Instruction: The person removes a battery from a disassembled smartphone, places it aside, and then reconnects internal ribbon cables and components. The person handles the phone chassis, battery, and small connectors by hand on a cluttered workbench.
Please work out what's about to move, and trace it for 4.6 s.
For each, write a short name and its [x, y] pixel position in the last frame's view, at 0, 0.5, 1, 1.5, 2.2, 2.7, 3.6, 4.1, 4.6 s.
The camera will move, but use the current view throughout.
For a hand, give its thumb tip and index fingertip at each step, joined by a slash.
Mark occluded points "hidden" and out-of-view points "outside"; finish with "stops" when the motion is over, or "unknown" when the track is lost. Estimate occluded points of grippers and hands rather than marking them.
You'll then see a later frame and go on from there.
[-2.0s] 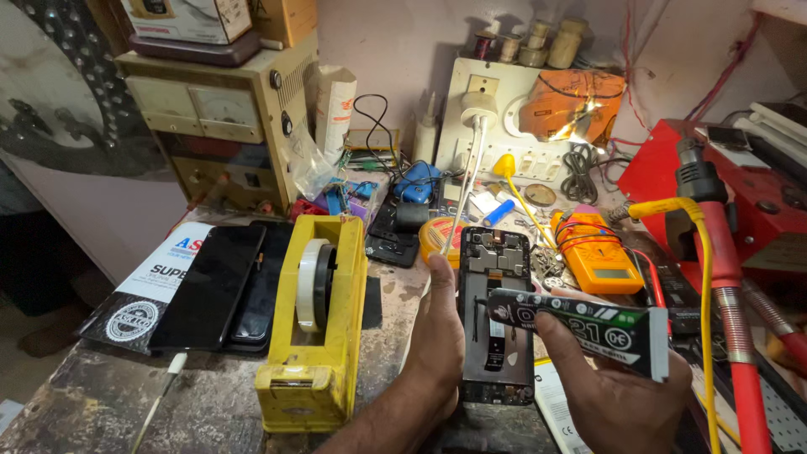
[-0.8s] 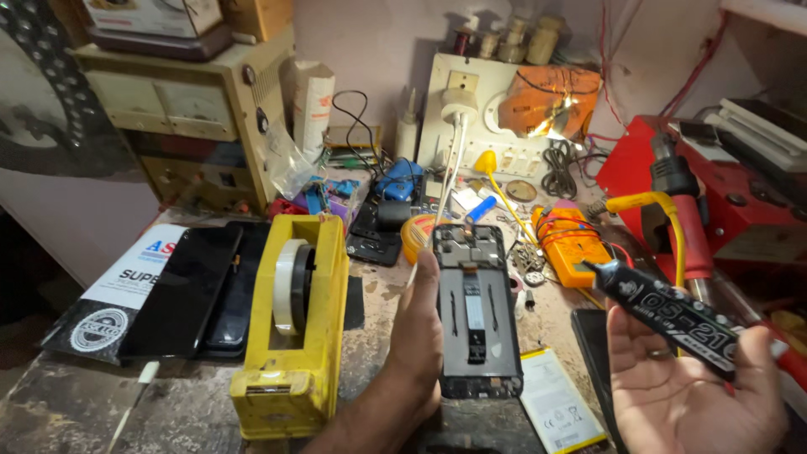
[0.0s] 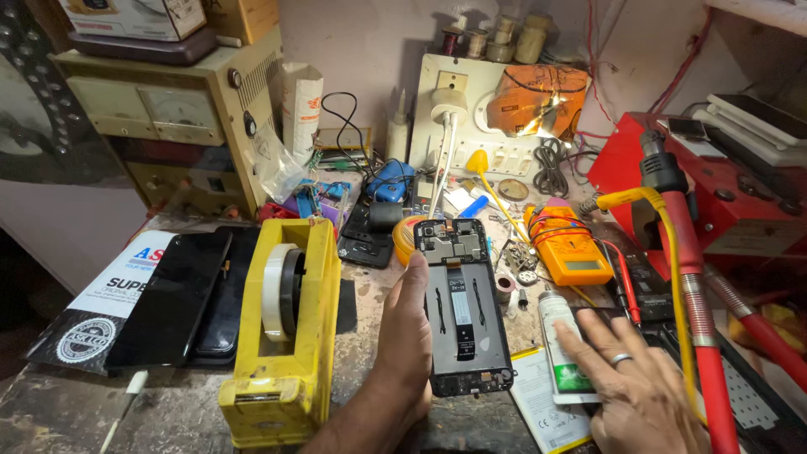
opened smartphone chassis: [463, 306] [448, 302] [447, 297] [460, 301] [476, 305] [478, 312] [487, 314] [489, 319] [489, 322]
white and yellow phone battery: [545, 404] [539, 399] [543, 410] [491, 342] [485, 323] [481, 323] [491, 326] [492, 334] [492, 336]
glue tube: [566, 346] [542, 298] stops
left hand: [413, 258]/[453, 259] [397, 253]/[418, 248] [377, 256]/[436, 249] [393, 265]/[463, 262] [421, 267]/[475, 269] [472, 302]/[471, 281] [490, 314]/[486, 278] [485, 302]/[489, 282] [486, 308]/[491, 291]
right hand: [618, 403]/[567, 325] [525, 435]/[571, 406] [545, 423]/[571, 396] [471, 373]/[517, 335] [464, 352]/[507, 318] [490, 345]/[514, 309] [524, 347]/[512, 327] [518, 340]/[507, 324] [514, 346]/[507, 328]

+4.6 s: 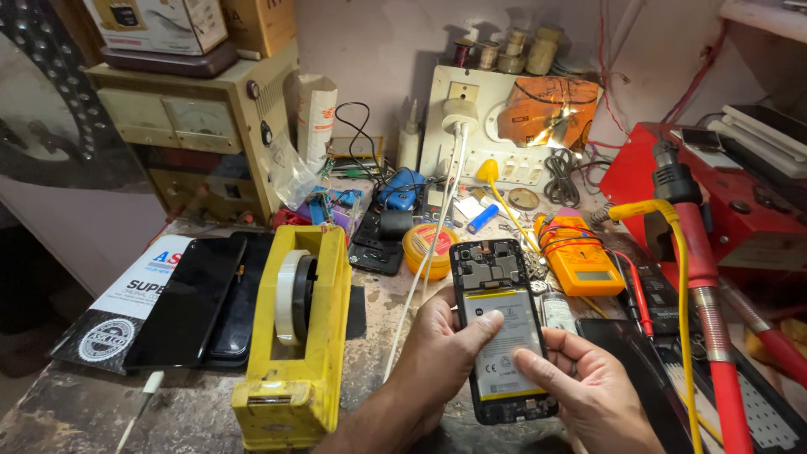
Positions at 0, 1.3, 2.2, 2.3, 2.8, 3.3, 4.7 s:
opened smartphone chassis: [501, 330] [508, 336] [493, 343] [495, 343] [493, 347] [496, 346] [498, 352]
white and yellow phone battery: [504, 344] [509, 352] [496, 363] [497, 363] [492, 365] [500, 365] [502, 370]
left hand: [497, 316]/[503, 300] [508, 332]/[510, 304] [496, 339]/[513, 310] [498, 339]/[513, 311] [497, 339]/[513, 309] [498, 339]/[513, 323] [506, 349]/[514, 336]
right hand: [526, 356]/[518, 337] [534, 350]/[519, 336] [522, 321]/[522, 296] [518, 320]/[520, 296] [511, 335]/[509, 297] [528, 341]/[517, 301] [519, 345]/[511, 307]

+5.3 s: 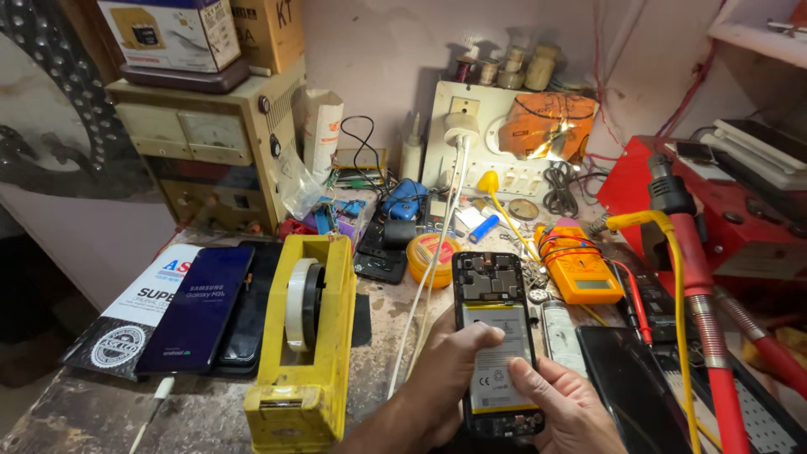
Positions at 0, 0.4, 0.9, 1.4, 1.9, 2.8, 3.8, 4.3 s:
opened smartphone chassis: [497, 343] [496, 348] [495, 374] [493, 377] [490, 379] [476, 348] [490, 326] [476, 338]
white and yellow phone battery: [499, 357] [497, 361] [496, 384] [495, 385] [492, 388] [484, 359] hidden hidden
left hand: [494, 333]/[509, 315] [497, 366]/[483, 329] [492, 389]/[479, 352] [491, 393]/[476, 352] [488, 395]/[472, 354] [470, 361]/[464, 335] [472, 312]/[488, 324] [476, 334]/[480, 324]
right hand: [522, 368]/[501, 355] [517, 374]/[504, 357] [537, 375]/[511, 376] [520, 379]/[505, 365] [524, 388]/[508, 373] [544, 397]/[531, 375] [517, 383]/[529, 364] [530, 388]/[517, 359]

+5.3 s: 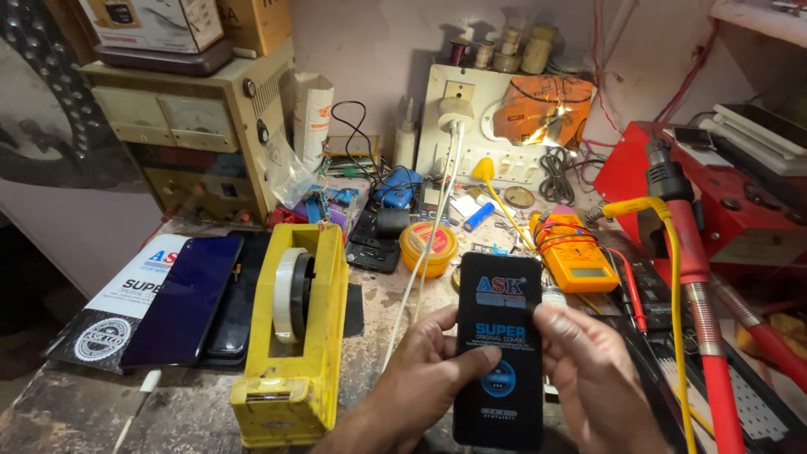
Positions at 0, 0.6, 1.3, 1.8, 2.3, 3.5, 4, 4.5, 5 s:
opened smartphone chassis: [499, 348] [511, 361] [515, 376] [498, 366] [485, 357] [489, 310] [453, 328] [488, 382] [482, 391]
white and yellow phone battery: hidden hidden hidden hidden hidden hidden [464, 334] [490, 389] [488, 403]
left hand: [498, 356]/[504, 318] [505, 375]/[517, 330] [510, 390]/[525, 364] [495, 364]/[505, 349] [478, 328]/[489, 332] [489, 361]/[473, 290] [470, 313]/[467, 316] [473, 360]/[439, 324] [467, 371]/[426, 305]
right hand: [544, 312]/[529, 307] [555, 285]/[535, 278] [521, 295]/[518, 292] [523, 307]/[542, 281] [518, 323]/[520, 298] [523, 355]/[537, 292] [461, 393]/[488, 337] [518, 375]/[512, 368] [510, 392]/[512, 384]

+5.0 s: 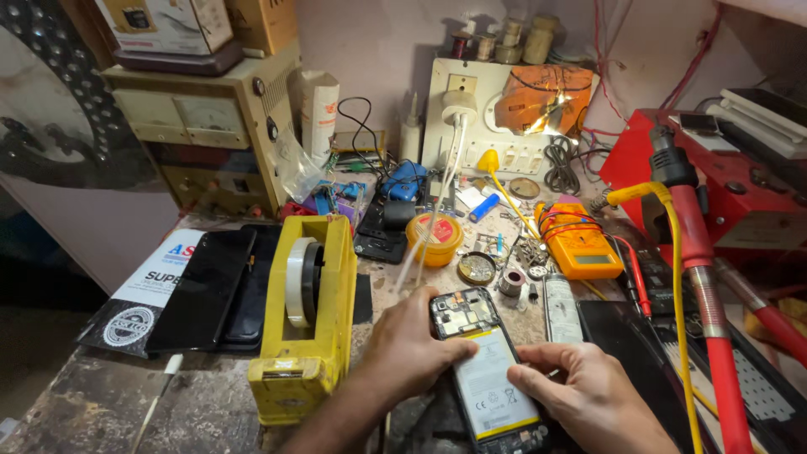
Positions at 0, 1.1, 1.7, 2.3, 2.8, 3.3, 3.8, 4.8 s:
opened smartphone chassis: [487, 371] [479, 371] [472, 333] [461, 368] stops
white and yellow phone battery: [492, 382] [483, 384] [476, 348] [463, 378] stops
black phone back cover with small parts: [382, 235] [382, 235] [382, 235] [382, 235] [382, 235] [382, 235] [366, 242] [401, 287]
blue keypad phone: [406, 180] [406, 180] [406, 180] [406, 180] [395, 180] [398, 188] [401, 181] [410, 222]
white charging cables: [422, 247] [420, 244] [417, 257] [457, 163] [470, 282] [463, 287] [420, 315] [448, 269]
round orange tin: [435, 238] [435, 238] [435, 238] [435, 238] [435, 238] [435, 238] [465, 235] [461, 243]
left hand: [472, 351]/[432, 291] [473, 354]/[433, 306] [474, 350]/[441, 287] [428, 291]/[427, 270] [381, 235]/[379, 226] [371, 231]/[375, 230] [374, 219]/[375, 210] [385, 227]/[392, 217]
right hand: [514, 373]/[517, 367] [502, 374]/[517, 353] [395, 211]/[371, 180] [395, 225]/[401, 194] [437, 208]/[445, 193] [419, 209]/[426, 211] [392, 261]/[392, 257] [451, 339]/[458, 326]

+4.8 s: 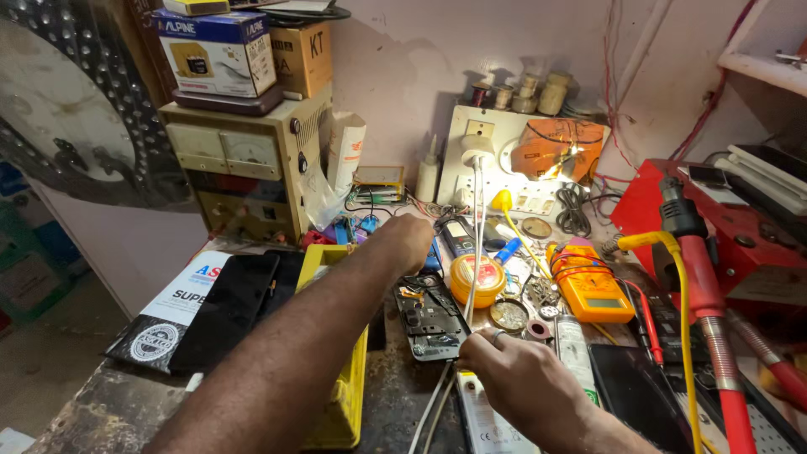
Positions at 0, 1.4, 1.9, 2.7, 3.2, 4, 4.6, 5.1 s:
glue tube: [575, 358] [575, 358] [575, 358] [575, 358] [575, 358] [574, 336] [578, 366] [591, 378]
black phone back cover with small parts: [431, 318] [512, 387] [503, 371] [499, 362] [498, 370] [507, 395] [502, 404] [512, 395]
white charging cables: [470, 303] [447, 289] stops
left hand: [407, 259]/[413, 250] [457, 422]/[431, 356] [469, 432]/[463, 378] [473, 451]/[471, 396] [479, 436]/[480, 405] outside/[472, 428] outside/[476, 443] outside
right hand: [469, 372]/[477, 359] outside/[568, 453] [534, 422]/[528, 403] [499, 446]/[495, 421] [524, 406]/[526, 396] [551, 372]/[552, 361] [582, 424]/[580, 392] [583, 409]/[599, 391]

